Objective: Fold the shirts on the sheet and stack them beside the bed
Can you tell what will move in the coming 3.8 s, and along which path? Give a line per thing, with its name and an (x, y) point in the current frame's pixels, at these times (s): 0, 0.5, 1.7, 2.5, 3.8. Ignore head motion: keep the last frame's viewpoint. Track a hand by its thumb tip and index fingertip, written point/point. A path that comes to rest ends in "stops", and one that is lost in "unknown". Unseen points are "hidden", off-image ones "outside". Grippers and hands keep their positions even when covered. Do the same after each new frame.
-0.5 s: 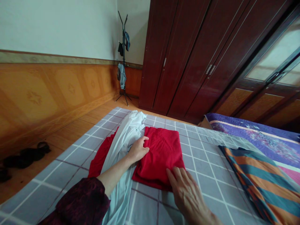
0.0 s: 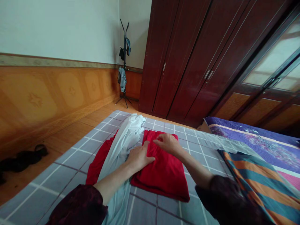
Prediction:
plain red folded shirt: (163, 166) (158, 168) (161, 159) stops
left hand: (153, 159)/(149, 144) (144, 165)/(150, 160) (160, 170)/(162, 174) (178, 137)/(174, 129) (154, 146)/(153, 138)

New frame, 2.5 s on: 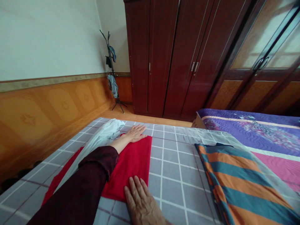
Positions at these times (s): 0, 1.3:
left hand: (149, 137)/(148, 129) (124, 149)/(126, 141)
right hand: (120, 222)/(124, 188) outside/(123, 191)

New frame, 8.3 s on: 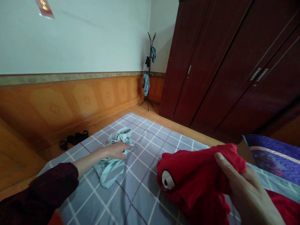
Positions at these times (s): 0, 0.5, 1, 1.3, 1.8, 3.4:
red shirt with cartoon eyes: (199, 181) (220, 189) (162, 148) (159, 172) (152, 172) (152, 148)
pale blue shirt: (114, 159) (103, 163) stops
left hand: (124, 153)/(130, 148) (176, 187)/(180, 175) (140, 127)/(138, 130) (138, 168)/(140, 167) (148, 146)/(150, 145) (137, 121)/(142, 120)

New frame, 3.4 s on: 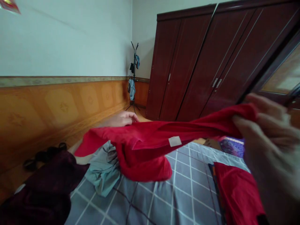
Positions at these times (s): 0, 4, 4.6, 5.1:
red shirt with cartoon eyes: (148, 147) hidden (157, 179) (157, 179)
pale blue shirt: (104, 169) (104, 169) (104, 159) (95, 161)

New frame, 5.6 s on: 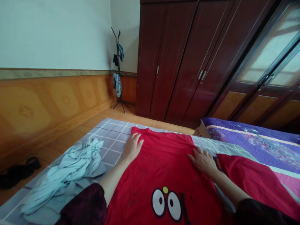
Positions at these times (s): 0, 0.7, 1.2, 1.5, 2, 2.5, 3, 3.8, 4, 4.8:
red shirt with cartoon eyes: (162, 181) (156, 166) (154, 163) (153, 162) (159, 172) (159, 172) (162, 175) (161, 172) (160, 171) (162, 174)
left hand: (140, 141)/(140, 136) (134, 139)/(130, 140) (127, 136)/(127, 138) (124, 138)/(125, 136) (137, 142)/(136, 136) unknown
right hand: (188, 155)/(190, 150) (133, 127)/(135, 126) (132, 123)/(134, 122) (130, 125)/(132, 124) (139, 132)/(139, 129) (184, 134)/(187, 133) (178, 140)/(179, 137) unknown

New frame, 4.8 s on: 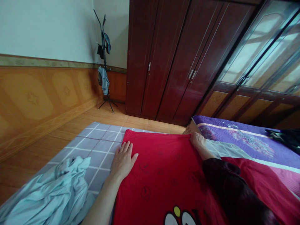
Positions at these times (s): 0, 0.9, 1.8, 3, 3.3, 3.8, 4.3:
red shirt with cartoon eyes: (166, 186) (168, 194) stops
left hand: (135, 153)/(132, 144) (135, 154)/(132, 144) (135, 154)/(132, 144) (135, 154)/(131, 144) (135, 154)/(132, 144) (136, 146)/(135, 139) (109, 215)/(111, 193)
right hand: (190, 136)/(193, 135) (178, 144)/(179, 137) (181, 143)/(185, 137) (190, 161)/(190, 150) (175, 153)/(179, 143) (147, 173)/(148, 157) (146, 173)/(148, 157)

